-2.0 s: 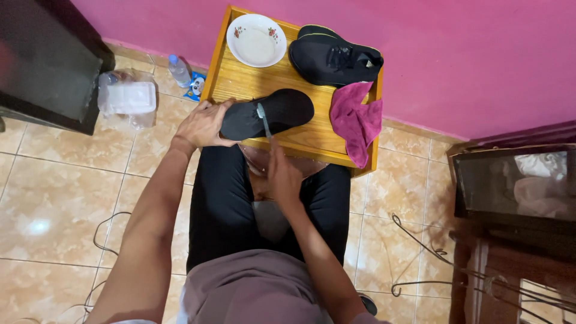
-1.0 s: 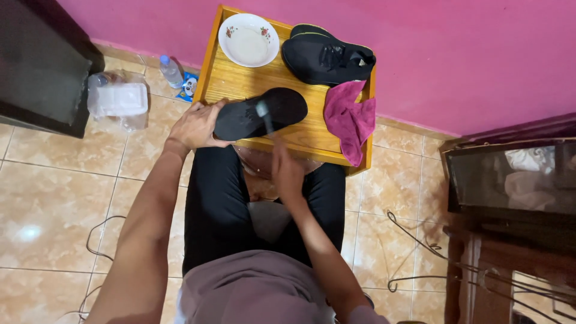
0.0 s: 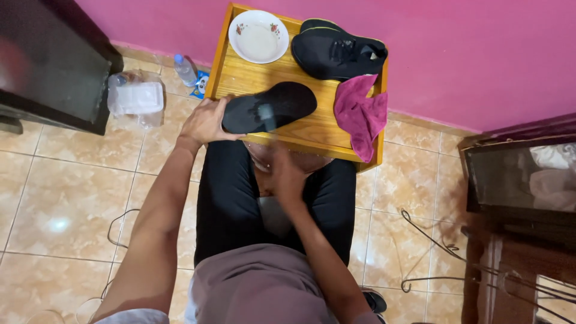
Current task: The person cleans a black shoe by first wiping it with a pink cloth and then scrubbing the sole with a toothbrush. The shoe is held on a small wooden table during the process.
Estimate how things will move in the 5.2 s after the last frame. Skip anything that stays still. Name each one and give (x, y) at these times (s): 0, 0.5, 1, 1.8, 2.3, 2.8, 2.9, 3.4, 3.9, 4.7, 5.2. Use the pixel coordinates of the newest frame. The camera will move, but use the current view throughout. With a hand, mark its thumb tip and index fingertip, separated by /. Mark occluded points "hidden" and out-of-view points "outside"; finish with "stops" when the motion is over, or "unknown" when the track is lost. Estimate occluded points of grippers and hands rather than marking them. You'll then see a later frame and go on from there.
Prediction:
toothbrush: (272, 137) (279, 138) (271, 139) (258, 140) (244, 147) (249, 151) (275, 133) (283, 59) (277, 58) (284, 117) (298, 107)
right hand: (273, 158)/(278, 143) (281, 160)/(285, 144) (275, 159)/(280, 144) (266, 157)/(268, 151) (255, 164)/(250, 149) (262, 171)/(259, 154) (281, 154)/(281, 144) (287, 63)/(287, 61) (283, 63)/(279, 61) (286, 129)/(288, 119) (302, 115)/(304, 104)

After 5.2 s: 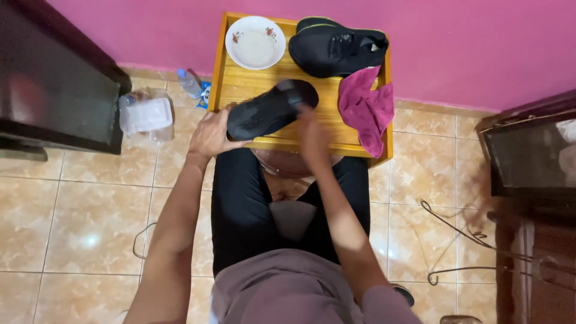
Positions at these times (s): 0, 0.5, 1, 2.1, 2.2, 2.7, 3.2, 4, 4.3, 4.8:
toothbrush: (300, 108) (315, 128) (273, 138) (267, 132) (274, 124) (242, 146) (247, 136) (265, 138) (263, 141) (254, 147)
left hand: (249, 145)/(234, 103) (248, 143)/(229, 107) (246, 147)/(229, 109) (249, 143)/(232, 107) (244, 145)/(231, 109) (242, 140)/(225, 120) (238, 131)/(228, 122) (238, 128)/(226, 121) stops
right hand: (305, 116)/(305, 104) (320, 131)/(315, 132) (275, 156)/(276, 151) (273, 150)/(273, 136) (280, 145)/(280, 127) (256, 161)/(253, 147) (259, 158)/(256, 140) (275, 159)/(272, 152) (270, 166)/(270, 149) (262, 168)/(262, 150)

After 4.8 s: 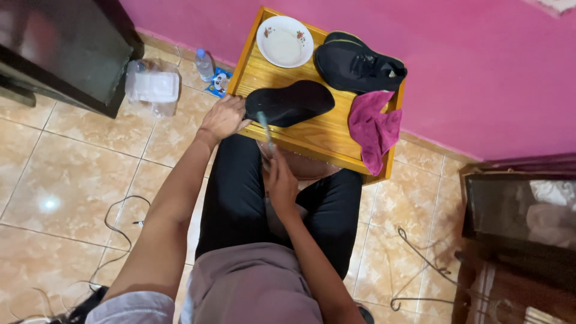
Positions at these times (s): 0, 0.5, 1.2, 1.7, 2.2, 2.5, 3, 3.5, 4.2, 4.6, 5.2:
black shoe: (289, 103) (286, 101) (287, 102) (283, 101) (283, 100) (284, 98) (289, 99) (290, 105) (289, 105) (292, 107) (296, 113)
toothbrush: (269, 140) (274, 131) (296, 133) (260, 129) (266, 122) (283, 127) (306, 119) (329, 121) (311, 120) (307, 116) (305, 121)
left hand: (252, 119)/(241, 111) (252, 120)/(237, 115) (254, 120)/(239, 116) (252, 119)/(234, 117) (253, 118)/(235, 119) (248, 117)/(236, 114) (254, 120)/(241, 110) (260, 127)/(245, 110) (254, 123)/(243, 108) (256, 120)/(254, 100) (250, 112)/(265, 96)
right hand: (272, 162)/(276, 144) (275, 154)/(278, 141) (293, 151)/(297, 139) (264, 151)/(265, 135) (268, 147)/(269, 129) (289, 151)/(291, 132) (308, 137)/(312, 126) (327, 139)/(330, 125) (309, 141)/(315, 134) (306, 135)/(304, 131) (308, 140)/(307, 129)

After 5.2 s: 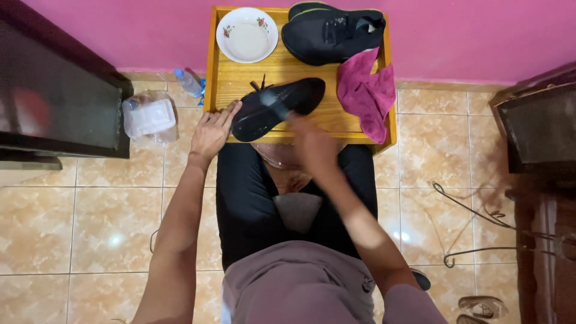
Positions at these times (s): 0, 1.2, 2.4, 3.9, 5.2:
black shoe: (278, 107) (275, 102) (269, 101) (259, 114) (258, 123)
toothbrush: (286, 114) (267, 126) (292, 101) (261, 135) (275, 145)
left hand: (232, 120)/(241, 101) (240, 129)/(230, 123) (232, 129)/(224, 121) (253, 148)/(226, 105) (261, 156)/(222, 126)
right hand: (295, 132)/(292, 121) (273, 147)/(278, 138) (295, 118)/(291, 112) (270, 158)/(273, 147) (284, 161)/(282, 146)

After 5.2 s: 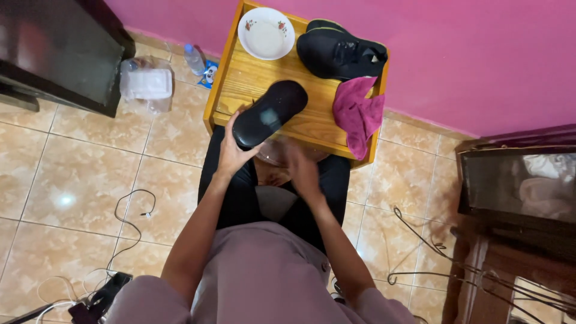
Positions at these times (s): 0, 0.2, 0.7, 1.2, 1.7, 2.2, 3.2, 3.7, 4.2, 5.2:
toothbrush: (281, 139) (302, 130) (268, 150) (293, 135) (287, 133) (283, 145) (268, 154) (291, 141) (312, 129) (276, 150)
left hand: (265, 145)/(236, 109) (264, 147)/(238, 110) (265, 148)/(235, 112) (263, 148)/(233, 113) (265, 147)/(237, 112) (267, 151)/(243, 112) (269, 150)/(242, 116) (271, 150)/(244, 118) (271, 150)/(244, 118) (269, 145)/(241, 111)
right hand: (286, 154)/(287, 141) (303, 148)/(304, 139) (279, 167)/(277, 156) (300, 152)/(300, 139) (290, 150)/(289, 141) (294, 164)/(289, 145) (277, 172)/(273, 156) (297, 157)/(297, 142) (314, 149)/(316, 131) (287, 169)/(283, 154)

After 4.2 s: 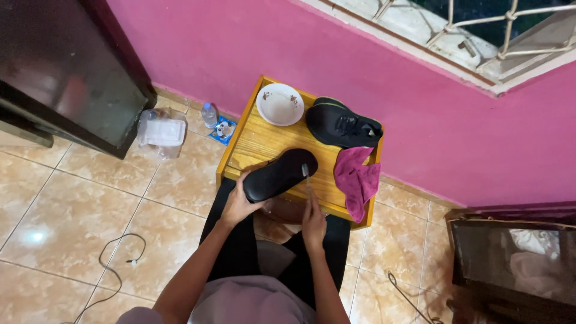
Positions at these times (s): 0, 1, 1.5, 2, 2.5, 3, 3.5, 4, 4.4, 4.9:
black shoe: (280, 175) (279, 173) (279, 172) (277, 173) (277, 174) (286, 179) (293, 182) (293, 183) (285, 181) (284, 179)
toothbrush: (309, 186) (274, 202) (308, 190) (290, 197) (259, 210) (314, 182) (320, 176) (289, 194) (282, 206) (316, 183)
left hand: (269, 202)/(249, 170) (269, 197)/(247, 164) (269, 197)/(248, 164) (269, 197)/(246, 163) (266, 202)/(249, 165) (270, 206)/(258, 171) (273, 207)/(268, 177) (271, 210)/(268, 181) (268, 209)/(256, 177) (269, 207)/(254, 174)
right hand: (309, 205)/(312, 189) (282, 222)/(280, 206) (304, 207)/(304, 198) (290, 215)/(291, 202) (264, 227)/(260, 216) (313, 197)/(313, 200) (319, 188)/(317, 184) (298, 209)/(293, 201) (288, 223)/(290, 228) (315, 199)/(319, 186)

